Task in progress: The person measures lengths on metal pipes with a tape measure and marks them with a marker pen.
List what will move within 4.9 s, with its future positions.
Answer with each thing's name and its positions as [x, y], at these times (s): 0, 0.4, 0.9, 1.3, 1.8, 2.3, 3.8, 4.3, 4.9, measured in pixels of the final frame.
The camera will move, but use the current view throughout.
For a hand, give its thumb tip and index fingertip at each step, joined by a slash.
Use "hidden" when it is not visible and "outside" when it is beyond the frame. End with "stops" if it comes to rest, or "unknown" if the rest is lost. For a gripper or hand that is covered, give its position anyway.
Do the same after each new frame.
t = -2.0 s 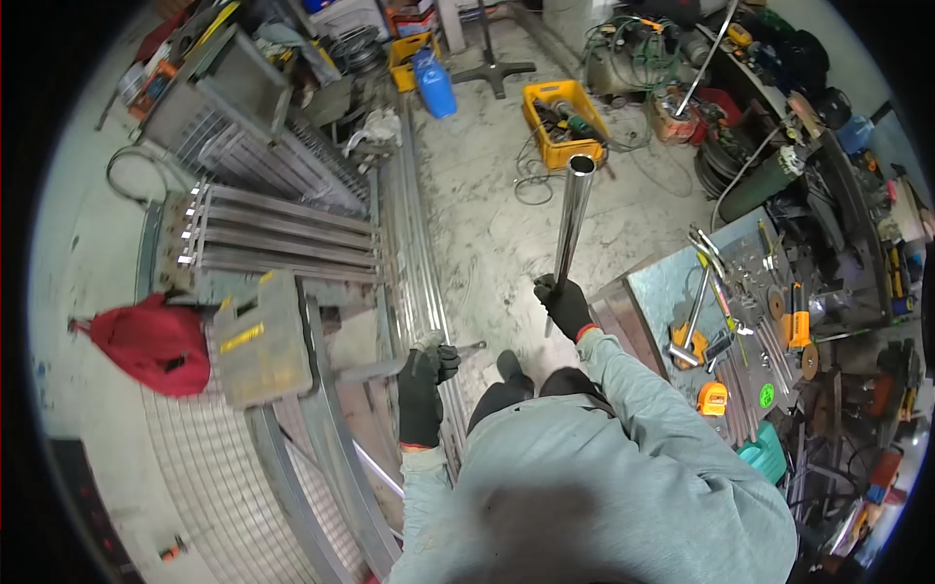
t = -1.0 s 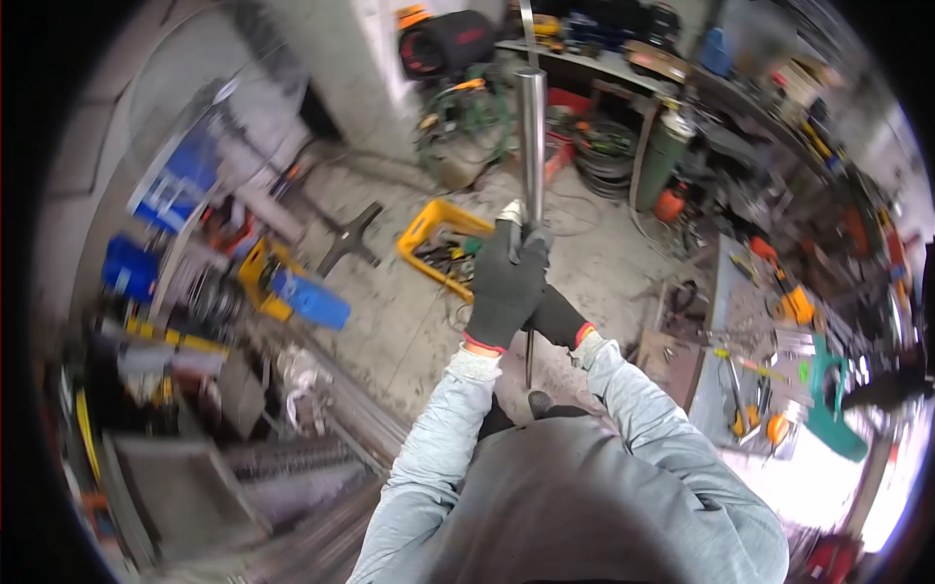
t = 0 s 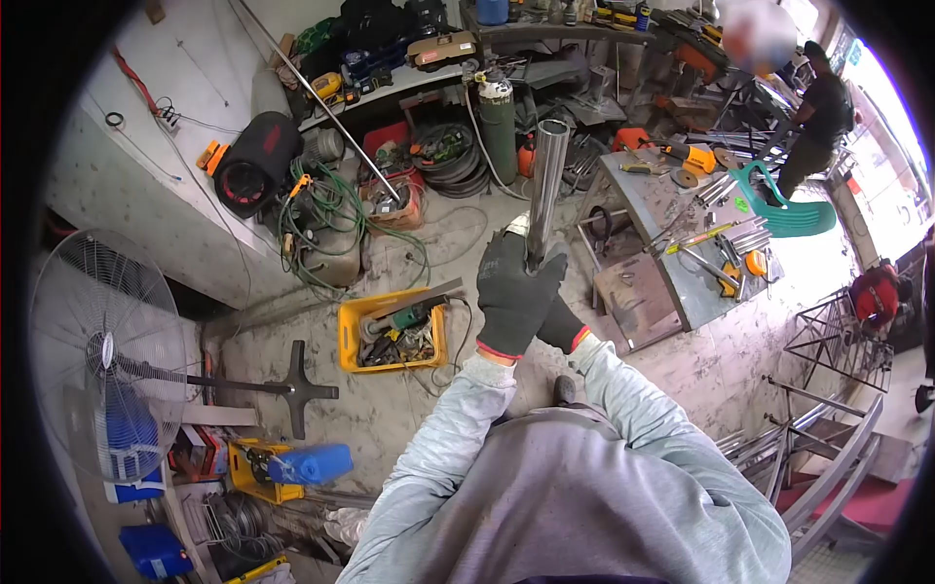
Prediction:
long steel pipe: [541, 219] [569, 212] [521, 233] [529, 316] [581, 353] [674, 247] [729, 253] [725, 249] [712, 240]
left hand: [554, 250]/[530, 234] [571, 248]/[570, 229] [542, 252]/[546, 245] [408, 256]/[418, 228] [425, 235]/[445, 237] [605, 246]/[599, 247] [732, 207]/[724, 218] [651, 187]/[652, 176] [637, 175]/[635, 165]
right hand: [508, 305]/[505, 274] [526, 314]/[517, 282] [530, 326]/[528, 318] [594, 363]/[598, 357] [626, 406]/[632, 398] [667, 313]/[664, 317] [704, 289]/[703, 298] [701, 291]/[704, 295] [697, 285]/[701, 290]

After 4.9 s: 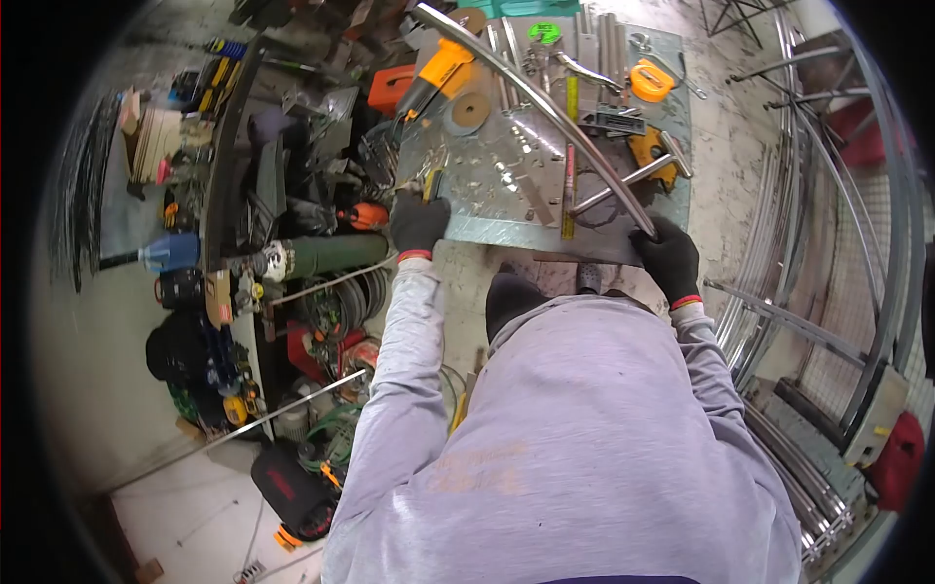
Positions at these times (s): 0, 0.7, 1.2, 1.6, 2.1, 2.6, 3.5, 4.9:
long steel pipe: [584, 146] [604, 109] [591, 118] [532, 153] [482, 254] [507, 247] [461, 221] [448, 225]
yellow-handled locking pliers: [434, 178] [570, 148] [606, 158] [611, 165] stops
left hand: [434, 198]/[419, 188] [562, 176]/[547, 166] [582, 187]/[573, 156] [413, 215]/[370, 201] [371, 249]/[372, 232] [382, 236]/[381, 221] [373, 225]/[372, 204] [359, 229]/[371, 218]
right hand: [635, 233]/[642, 221] [641, 228]/[646, 225] [639, 229]/[643, 223] [622, 256]/[629, 239] [549, 266]/[541, 256] [572, 260]/[569, 248] [517, 228]/[516, 198] [491, 233]/[483, 214]

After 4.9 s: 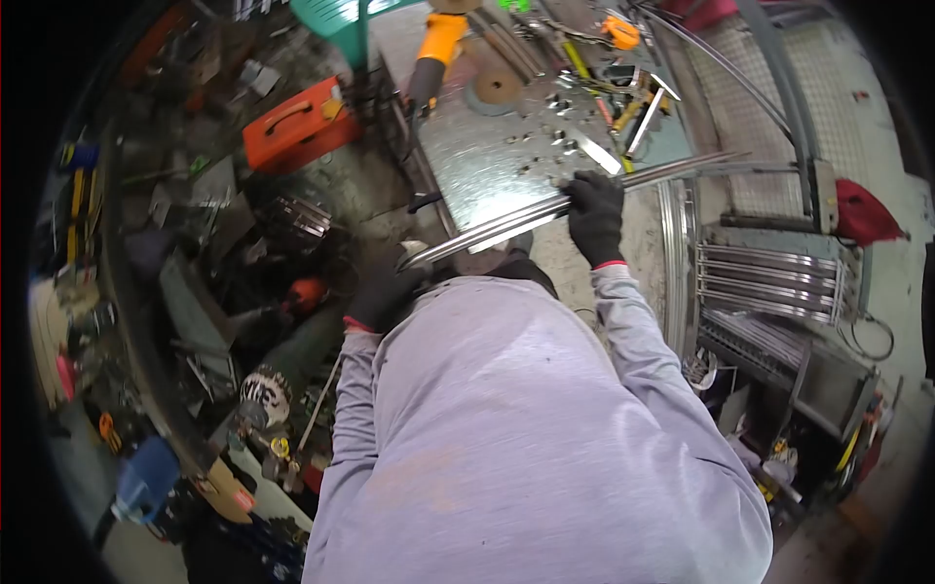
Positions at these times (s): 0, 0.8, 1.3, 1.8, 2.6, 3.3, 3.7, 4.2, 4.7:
long steel pipe: [548, 207] [562, 205] [575, 180] [569, 199] [584, 191] [590, 191] [594, 191] [576, 197] [582, 194]
flat metal strip: [593, 150] [593, 150] [567, 128] [545, 121] [567, 136] stops
left hand: [425, 270]/[423, 252] [422, 265]/[424, 250] [410, 234]/[412, 222] [427, 252]/[418, 240] stops
right hand: [580, 199]/[569, 184] [576, 199]/[570, 184] [598, 173]/[603, 145] [567, 149]/[559, 131] [567, 91]/[566, 77] [622, 107]/[618, 89] [684, 141]/[691, 129] [607, 164]/[616, 154] [616, 155]/[625, 151]

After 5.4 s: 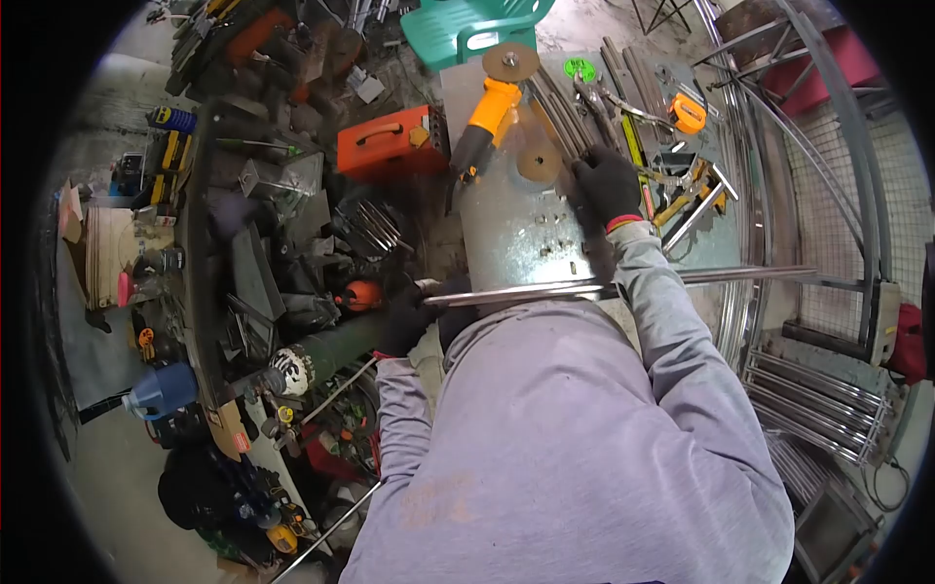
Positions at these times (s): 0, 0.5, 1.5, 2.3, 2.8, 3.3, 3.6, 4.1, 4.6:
long steel pipe: [592, 288] [628, 283] [617, 285] [621, 274] [621, 267] [620, 276] [632, 275] [633, 281] [644, 281]
left hand: [443, 304]/[439, 288] [439, 300]/[438, 285] [439, 302]/[436, 283] [435, 289]/[436, 273] [436, 292]/[437, 279] [437, 303]/[436, 286] [435, 297]/[435, 285] [463, 254]/[453, 228] [632, 184]/[634, 157]
right hand: [578, 164]/[586, 162] [737, 226]/[749, 219] [704, 214]/[716, 204] [708, 272]/[706, 259] [708, 262]/[708, 246] [703, 274]/[705, 252] [705, 259]/[714, 238] [691, 261]/[711, 252] [693, 262]/[708, 249]

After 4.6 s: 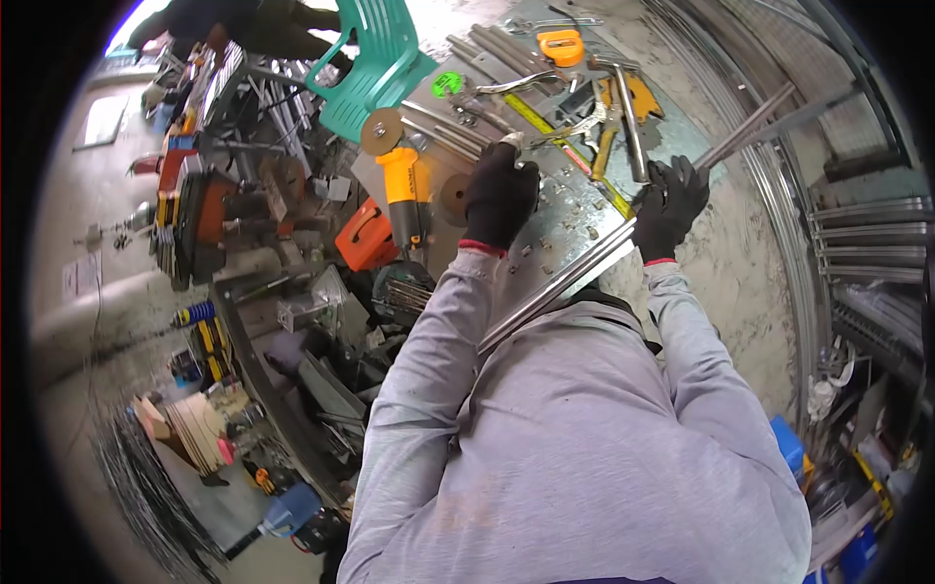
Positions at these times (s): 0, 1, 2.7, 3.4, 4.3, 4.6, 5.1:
long steel pipe: [617, 241] [622, 232] [622, 241] [618, 243] [711, 159] [628, 241] [580, 260]
yellow measuring tape strip: [570, 150] [570, 150] [570, 150] [574, 163] [653, 198] [546, 257] [431, 267]
yellow-handled locking pliers: [605, 143] [602, 108] [521, 65] stops
left hand: [532, 165]/[519, 139] [602, 158]/[584, 122] [539, 58]/[525, 65] [601, 173]/[608, 169] [650, 205]/[656, 185] [543, 260]/[549, 235] [409, 301]/[401, 283]
right hand: [656, 189]/[661, 167] [659, 189]/[659, 165] [660, 185]/[661, 163] [659, 186]/[661, 164] [649, 188]/[657, 172] [663, 190]/[672, 167] [510, 228]/[498, 206]

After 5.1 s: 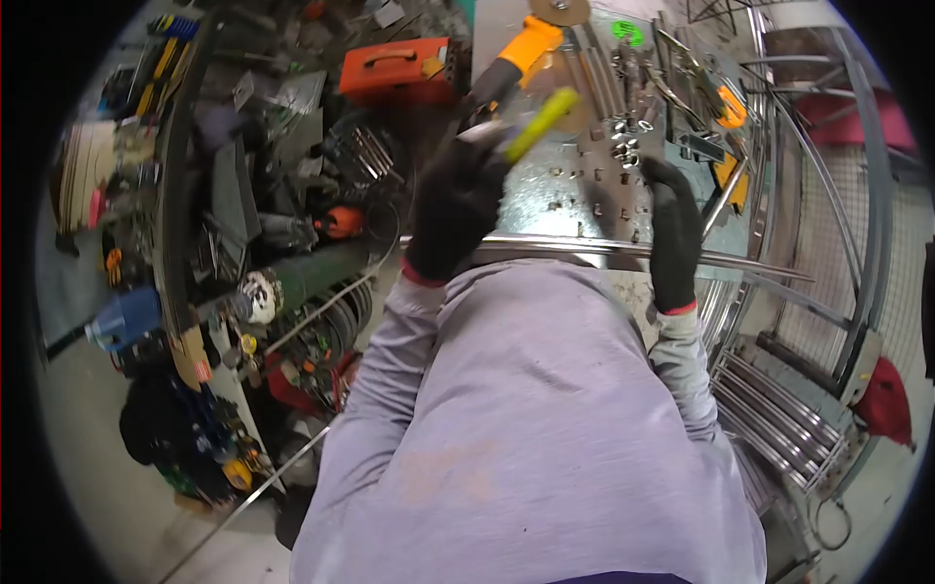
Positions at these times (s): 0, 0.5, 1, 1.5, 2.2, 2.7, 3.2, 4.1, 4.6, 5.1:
long steel pipe: [599, 248] [599, 248] [599, 248] [599, 248] [599, 248] [599, 248] [608, 243] [586, 244] [591, 245] [579, 240]
yellow measuring tape strip: [519, 146] [708, 159] [624, 223] [633, 218] [650, 195] [519, 195] [515, 232] [476, 227] stops
marker pen: hidden [493, 162] [495, 192] [544, 194] [527, 214] [397, 228] [405, 235] [381, 226] [390, 224] [381, 260]
left hand: [503, 159]/[507, 135] [492, 183]/[491, 164] [494, 200]/[503, 200] [557, 207]/[533, 200] [546, 228]/[544, 202] [415, 235]/[416, 225] [416, 242]/[418, 235] [398, 233]/[404, 227] [401, 232]/[409, 225] [382, 226]/[399, 228]
right hand: [662, 195]/[654, 168] [712, 148]/[707, 122] [625, 233]/[617, 227] [634, 230]/[624, 229] [717, 182]/[716, 158] [686, 210]/[707, 194] [493, 239]/[489, 220] [480, 231]/[482, 213] [479, 234]/[487, 220] [484, 229]/[491, 223]

